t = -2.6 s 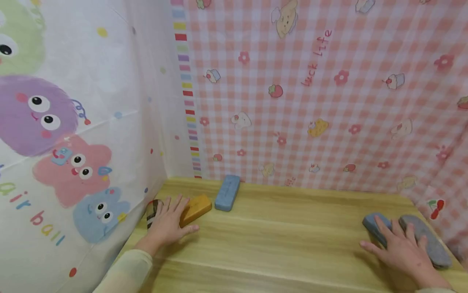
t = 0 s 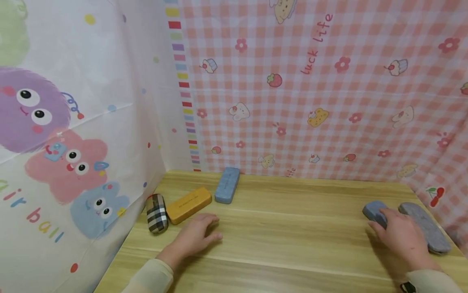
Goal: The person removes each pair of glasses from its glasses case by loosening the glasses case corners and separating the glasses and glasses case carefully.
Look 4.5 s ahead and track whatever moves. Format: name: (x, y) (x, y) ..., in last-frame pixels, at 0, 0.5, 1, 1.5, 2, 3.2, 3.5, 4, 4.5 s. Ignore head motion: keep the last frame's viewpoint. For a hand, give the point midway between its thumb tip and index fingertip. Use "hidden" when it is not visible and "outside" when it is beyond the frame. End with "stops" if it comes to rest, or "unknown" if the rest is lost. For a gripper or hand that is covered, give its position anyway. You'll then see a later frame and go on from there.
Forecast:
blue glasses case: (388, 221) (388, 222) (388, 222) (388, 222) (387, 222) (332, 221) (310, 220) (282, 225) (275, 232)
right hand: (366, 213) (377, 219) (382, 223) (381, 222) (381, 221) (327, 213) (306, 214) (282, 217) (273, 219)

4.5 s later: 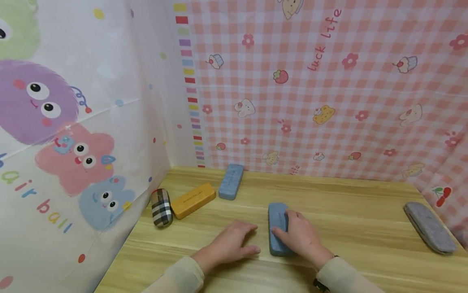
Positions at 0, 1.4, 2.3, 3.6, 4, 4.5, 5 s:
blue glasses case: (279, 229) (265, 218) (268, 215) stops
left hand: (256, 233) (251, 212) (256, 210) stops

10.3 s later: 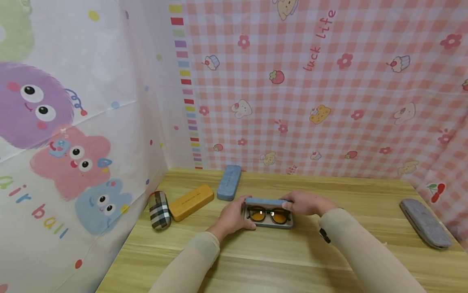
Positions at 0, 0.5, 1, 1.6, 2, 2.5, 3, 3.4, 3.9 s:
sunglasses with amber lenses: (268, 215) (268, 215) (268, 215) (265, 215) (265, 215) (265, 214) (262, 237) (259, 244) (260, 241)
right hand: (276, 201) (277, 196) (279, 195) (265, 210) (267, 210) (265, 213) (264, 231) (261, 236) (262, 221)

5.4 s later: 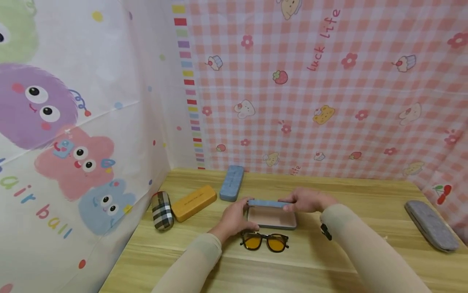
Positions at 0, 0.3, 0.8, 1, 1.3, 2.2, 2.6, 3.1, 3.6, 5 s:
blue glasses case: (271, 214) (271, 215) (271, 215) (270, 215) (271, 215) (272, 215) (271, 215) (271, 215) (271, 216) (296, 198)
right hand: (277, 203) (276, 205) (277, 205) (276, 205) (276, 206) (276, 208) (276, 209) (277, 211) (277, 212) (301, 197)

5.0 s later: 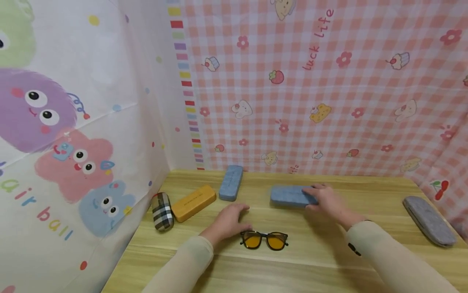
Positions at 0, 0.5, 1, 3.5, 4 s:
blue glasses case: (294, 196) (351, 189) (362, 189) (365, 191) (365, 191)
left hand: (249, 213) (242, 214) (240, 218) (234, 220) (234, 220)
right hand: (300, 196) (354, 192) (363, 194) unknown

